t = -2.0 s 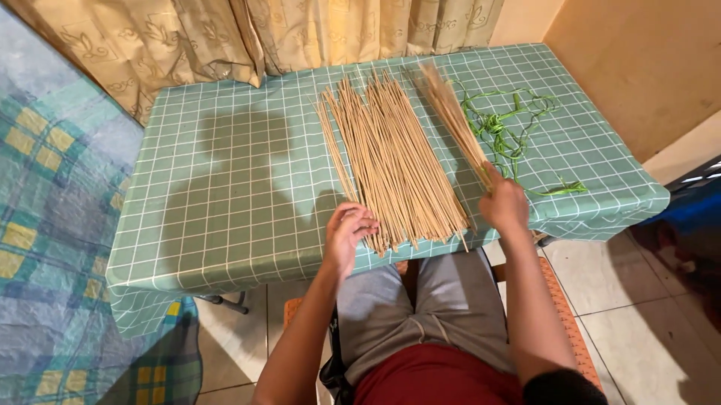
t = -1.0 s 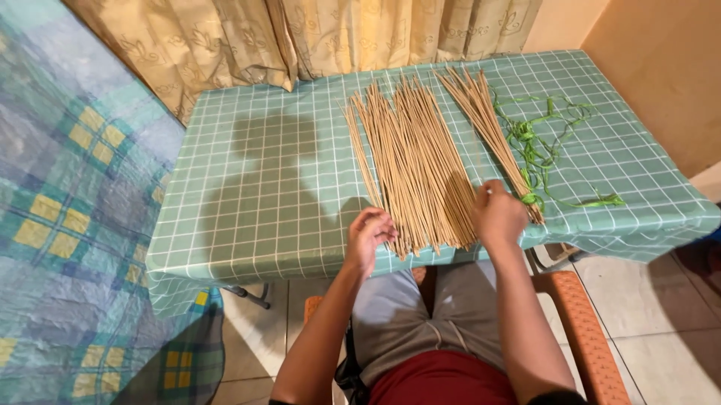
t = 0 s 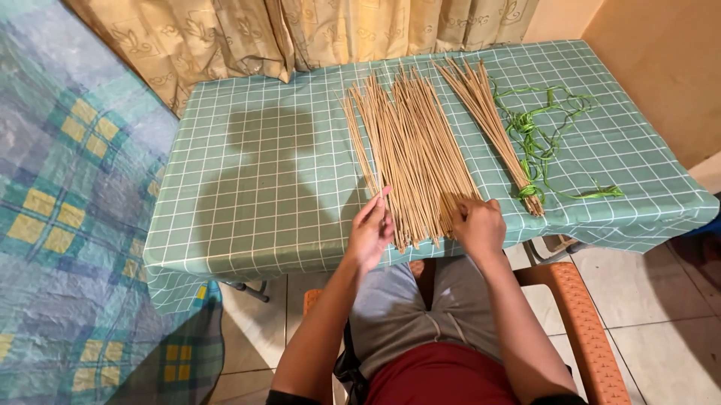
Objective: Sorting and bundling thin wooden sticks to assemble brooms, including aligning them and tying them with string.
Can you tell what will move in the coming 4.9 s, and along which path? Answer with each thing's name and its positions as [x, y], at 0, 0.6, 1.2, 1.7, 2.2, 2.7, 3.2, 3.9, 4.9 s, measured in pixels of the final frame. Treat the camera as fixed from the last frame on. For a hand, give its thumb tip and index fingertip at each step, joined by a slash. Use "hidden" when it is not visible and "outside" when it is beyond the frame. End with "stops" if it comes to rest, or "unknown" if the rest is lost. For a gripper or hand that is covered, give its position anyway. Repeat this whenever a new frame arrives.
untied bunch of thin wooden sticks: [381, 163] [392, 160] [397, 154] [401, 135] [375, 124] [403, 141] [396, 141] stops
left hand: [380, 201]/[386, 188] [393, 202]/[396, 196] [407, 192]/[408, 188] [411, 171]/[409, 170] [391, 165]/[413, 181] [400, 188]/[420, 195] [392, 189]/[411, 195] stops
right hand: [455, 213]/[459, 206] [468, 200]/[467, 183] [449, 206]/[456, 182] [422, 218]/[425, 206] [467, 223]/[445, 215] [442, 205]/[442, 200] [442, 211]/[447, 190] [440, 214]/[446, 189] [469, 201]/[472, 182]

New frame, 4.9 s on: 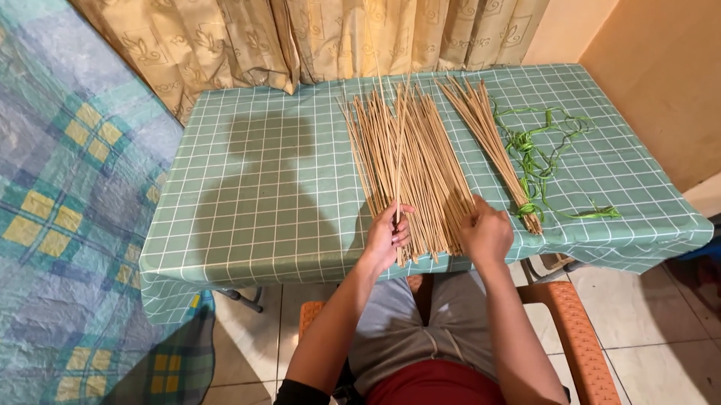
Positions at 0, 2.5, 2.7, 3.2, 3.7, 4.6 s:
untied bunch of thin wooden sticks: [399, 158] [388, 158] [384, 151] [374, 161] [399, 153] [395, 148]
left hand: [395, 201]/[412, 209] [394, 201]/[402, 215] [387, 195]/[398, 217] [390, 205]/[399, 197] [398, 206]/[411, 194] [396, 209]/[410, 196]
right hand: [471, 217]/[474, 198] [546, 339]/[567, 318] [517, 272]/[548, 253] [411, 278]/[425, 264] [408, 267]/[417, 258] [467, 223]/[473, 203]

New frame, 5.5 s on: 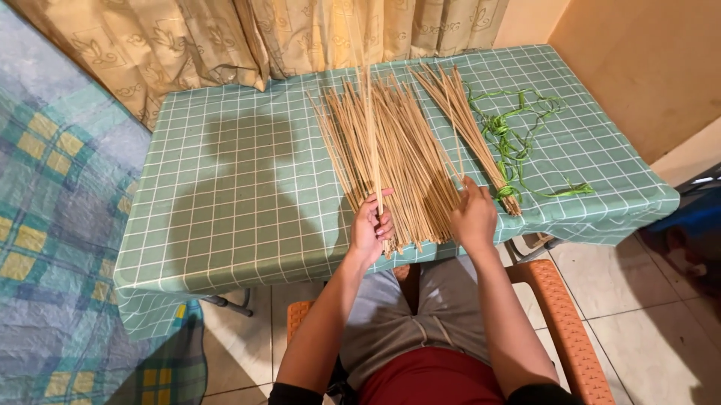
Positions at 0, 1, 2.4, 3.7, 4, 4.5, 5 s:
untied bunch of thin wooden sticks: [372, 137] [378, 143] [363, 148] [372, 146] [359, 149] stops
left hand: [377, 202]/[391, 190] [381, 195]/[393, 209] [372, 194]/[387, 203] [380, 191]/[396, 202] [375, 191]/[386, 210] [371, 194]/[390, 205] [369, 195]/[393, 203]
right hand: [467, 198]/[465, 182] [387, 247]/[392, 231] [421, 218]/[438, 221] [395, 226]/[394, 225] [390, 242]/[388, 232] [408, 269]/[426, 262] [415, 246]/[414, 251]

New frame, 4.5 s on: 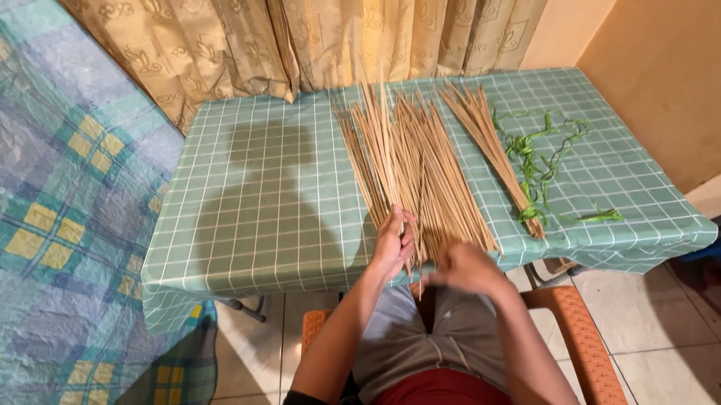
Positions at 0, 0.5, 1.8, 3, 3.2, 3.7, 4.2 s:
right hand: [426, 285]/[445, 278] [434, 262]/[433, 267] [413, 283]/[419, 274] [455, 238]/[457, 212] [445, 242]/[450, 220] [481, 222]/[477, 208] [420, 258]/[411, 246]

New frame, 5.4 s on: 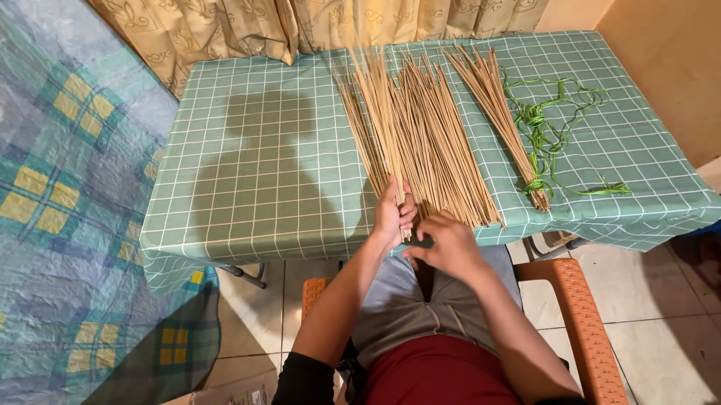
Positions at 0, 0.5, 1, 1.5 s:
untied bunch of thin wooden sticks: [389, 132] [391, 128] [395, 118] [402, 115]
left hand: [390, 176]/[408, 190] [397, 176]/[413, 186] [393, 176]/[418, 182] [393, 177]/[424, 190]
right hand: [409, 253]/[421, 242] [405, 242]/[416, 240] [408, 239]/[422, 232] [461, 190]/[462, 203]

